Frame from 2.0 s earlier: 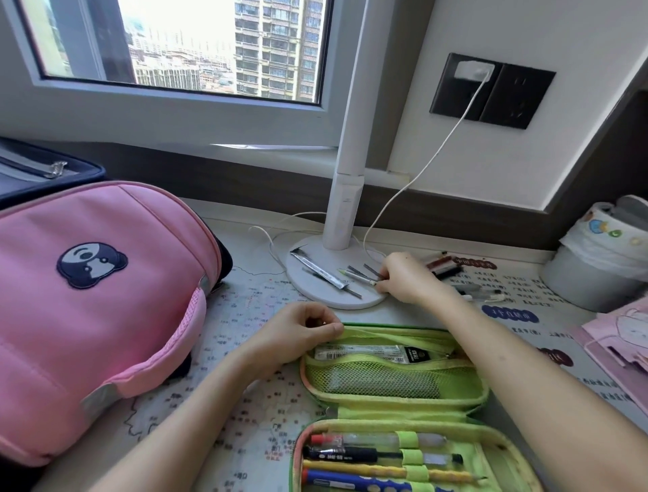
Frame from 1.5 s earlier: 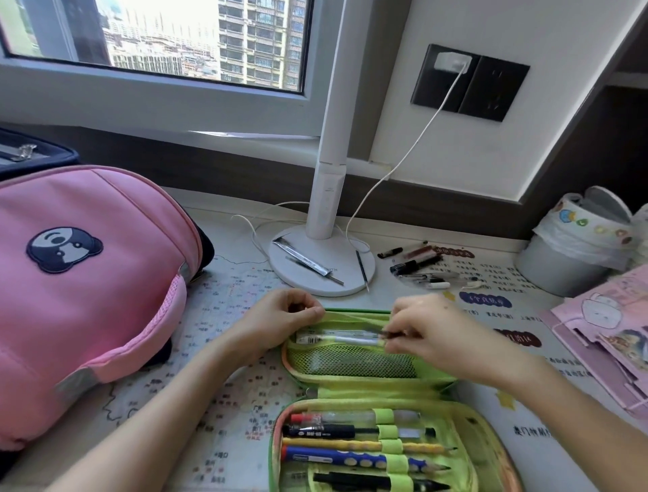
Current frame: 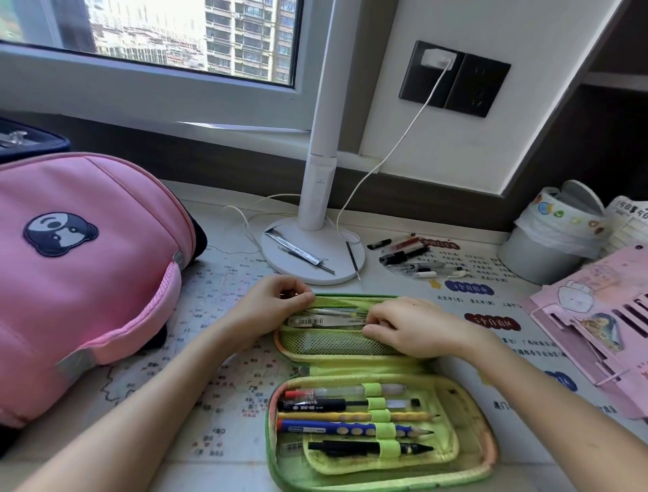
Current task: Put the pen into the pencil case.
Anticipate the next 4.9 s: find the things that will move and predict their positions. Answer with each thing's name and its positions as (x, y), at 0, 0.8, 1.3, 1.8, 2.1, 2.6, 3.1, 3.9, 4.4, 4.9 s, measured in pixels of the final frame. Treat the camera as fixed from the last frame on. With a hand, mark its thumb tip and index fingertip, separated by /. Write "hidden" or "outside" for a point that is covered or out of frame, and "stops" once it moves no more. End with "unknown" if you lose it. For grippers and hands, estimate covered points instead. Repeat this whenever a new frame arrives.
green pencil case: (373, 383) (371, 372) (367, 372) (365, 372) (339, 369) (369, 372) (373, 377) (374, 386) stops
single pen refill: (353, 260) (352, 258) (355, 297) hidden hidden hidden hidden hidden hidden hidden
black and silver refill packet: (295, 249) (295, 249) (295, 249) (295, 249) (286, 241) (329, 221) (339, 313) (346, 318) hidden hidden
left hand: (317, 293)/(316, 300) (319, 292)/(318, 299) (317, 292)/(317, 299) (318, 293)/(318, 299) (319, 293)/(317, 299) (317, 291)/(317, 296) (317, 291)/(318, 297) (330, 317)/(324, 302) (345, 317)/(339, 313) (349, 328)/(333, 321)
right hand: (359, 325)/(366, 330) (349, 258)/(367, 266) (377, 293)/(368, 295) (324, 265)/(316, 274) (303, 251)/(312, 255) (334, 259)/(338, 264) (374, 314)/(370, 317) (363, 322)/(378, 329) (383, 328)/(386, 321) (392, 330)/(385, 307)

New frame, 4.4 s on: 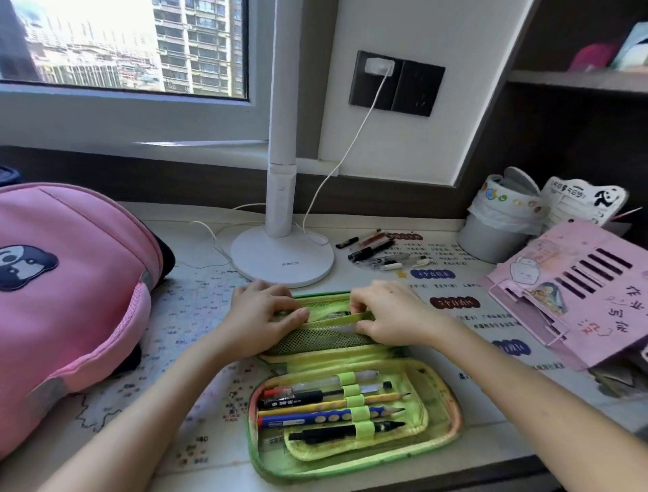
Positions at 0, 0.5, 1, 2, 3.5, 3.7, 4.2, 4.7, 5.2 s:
green pencil case: (346, 377) (345, 375) (341, 368) (336, 381) (337, 367) stops
white pens: (403, 265) (403, 265) (403, 265) (403, 265) (392, 267) (396, 262) (333, 378) (366, 447) (366, 447)
left hand: (314, 313)/(311, 312) (321, 324)/(306, 320) (329, 295)/(319, 294) (389, 304)/(381, 296) (275, 286)/(276, 291) (274, 286)/(276, 290) (287, 319)/(292, 325) (294, 389)/(294, 385) (329, 374)/(317, 376)
right hand: (352, 320)/(354, 313) (361, 321)/(351, 300) (391, 292)/(390, 291) (390, 290)/(381, 297) (407, 266)/(395, 255) (410, 266)/(401, 267) (333, 398)/(345, 378) (340, 398)/(306, 369) (378, 310)/(365, 306)

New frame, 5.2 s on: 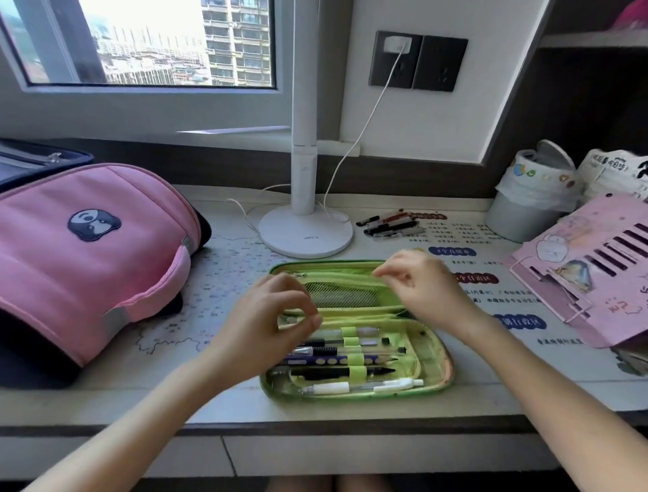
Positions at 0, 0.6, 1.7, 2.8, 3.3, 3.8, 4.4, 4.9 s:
clear pen with black grip: (399, 233) (399, 233) (384, 274) (342, 372) stops
thick black pen: (391, 227) (379, 230) (437, 231) (309, 325) (350, 332) stops
gel pen with black cap: (377, 218) (377, 218) (377, 218) (377, 218) (377, 218) (380, 213) (402, 205) (364, 350)
red pen with translucent cap: (390, 218) (390, 218) (390, 218) (390, 218) (390, 218) (387, 221) (435, 236) (413, 236)
left hand: (325, 318)/(318, 322) (355, 216)/(359, 222) (339, 293)/(339, 294) (313, 273)/(299, 282) (347, 214)/(345, 221) (369, 212)/(370, 211) (378, 215)/(376, 217) (324, 355)/(332, 349)
right hand: (381, 275)/(371, 272) (404, 232)/(387, 221) (435, 242)/(440, 250) (324, 320)/(313, 317) (370, 232)/(364, 235) (402, 224)/(402, 235) (444, 245)/(438, 237) (429, 250)/(417, 241)

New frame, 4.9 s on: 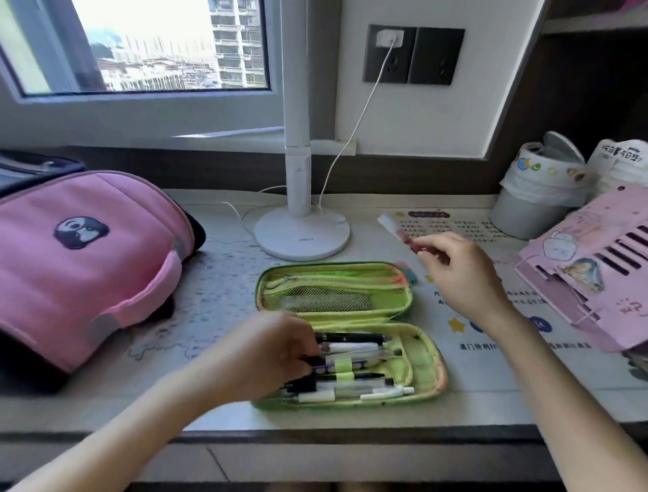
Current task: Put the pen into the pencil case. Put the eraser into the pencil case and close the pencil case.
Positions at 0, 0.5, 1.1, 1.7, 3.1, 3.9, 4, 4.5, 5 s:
green pencil case: (344, 333) (344, 333) (341, 334) (292, 319) (327, 312) (326, 314) (326, 312) (345, 335) (334, 325)
pink and blue eraser: (406, 272) (406, 272) (406, 272) (394, 276) (403, 341) (395, 327) (395, 327) hidden hidden
gel pen with black cap: (339, 358) (289, 364) (289, 364) (289, 364) (289, 364) (289, 364) (289, 364) hidden hidden
red pen with translucent cap: (402, 236) (301, 367) (299, 342) (299, 342) (299, 342) (299, 342) (299, 342) hidden hidden
left hand: (311, 361)/(319, 354) (276, 317)/(275, 321) (291, 270)/(286, 277) (229, 261)/(233, 267) (271, 254)/(274, 253) (292, 274)/(289, 255) (286, 272)/(285, 254) (295, 378)/(307, 331) (292, 350)/(307, 327)
right hand: (422, 250)/(410, 241) (320, 352)/(311, 344) (395, 261)/(404, 259) (402, 261)/(408, 258) (390, 322)/(383, 317) (372, 254)/(363, 247) (374, 246)/(366, 243) (434, 364)/(404, 326) (312, 373)/(306, 293)

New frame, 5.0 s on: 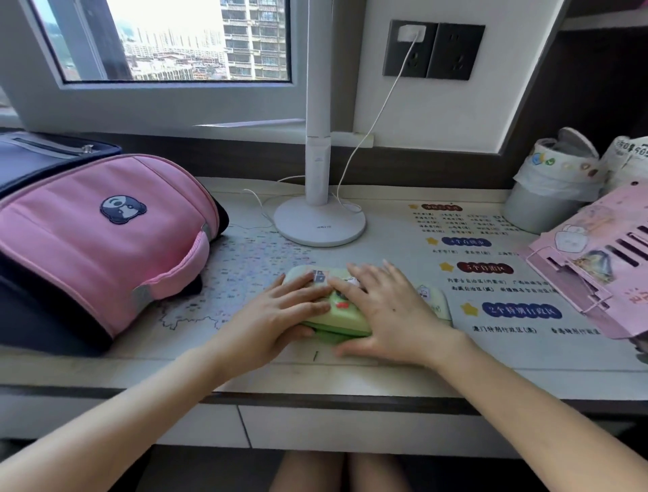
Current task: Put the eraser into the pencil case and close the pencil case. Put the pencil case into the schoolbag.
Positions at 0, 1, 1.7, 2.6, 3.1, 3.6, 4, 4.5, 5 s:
green pencil case: (354, 304) (359, 281) (358, 285) (371, 287) (378, 295) (383, 311) (416, 283) (452, 275) (452, 275)
pink and navy schoolbag: (99, 238) (99, 238) (99, 238) (99, 238) (99, 238) (99, 238) (99, 238) (1, 240) (64, 277)
left hand: (317, 324)/(330, 304) (314, 250)/(317, 259) (328, 308)/(320, 323) (327, 319)/(362, 247) (320, 317)/(368, 249) (313, 309)/(362, 254) (262, 269)/(278, 228) (119, 206)/(70, 174) (169, 269)/(158, 220)
right hand: (334, 346)/(328, 274) (343, 315)/(340, 257) (342, 318)/(334, 257) (365, 331)/(380, 340) (429, 272)/(427, 278) (382, 285)/(382, 241) (398, 298)/(415, 247) (190, 250)/(225, 250) (264, 303)/(269, 288)

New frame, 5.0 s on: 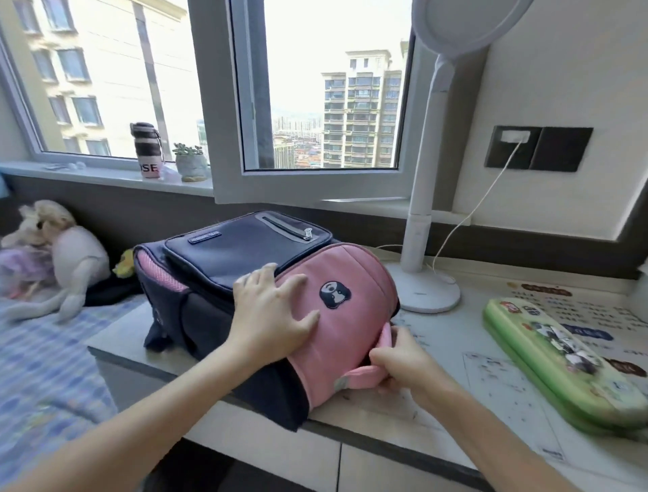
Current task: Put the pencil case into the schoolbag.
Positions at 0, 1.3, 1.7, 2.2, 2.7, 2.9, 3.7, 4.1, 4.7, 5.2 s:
pink and navy schoolbag: (265, 304) (352, 318) (353, 326) (369, 332) (385, 321) (378, 319) (350, 311) (338, 315) (353, 334) (336, 353)
left hand: (319, 310)/(306, 272) (350, 281)/(347, 277) (379, 299)/(386, 266) (434, 284)/(430, 264) (431, 285)/(421, 278) (431, 283)/(422, 277) (443, 271)/(433, 273) (429, 260)/(418, 262) (296, 297)/(278, 310) (331, 478)/outside
right hand: (372, 354)/(374, 341) (452, 285)/(448, 316) (468, 383)/(462, 347) (478, 343)/(480, 369) (457, 301)/(442, 293) (467, 299)/(474, 301) (458, 284)/(454, 267) (442, 292)/(442, 291) (445, 291)/(447, 304) (433, 319)/(438, 296)

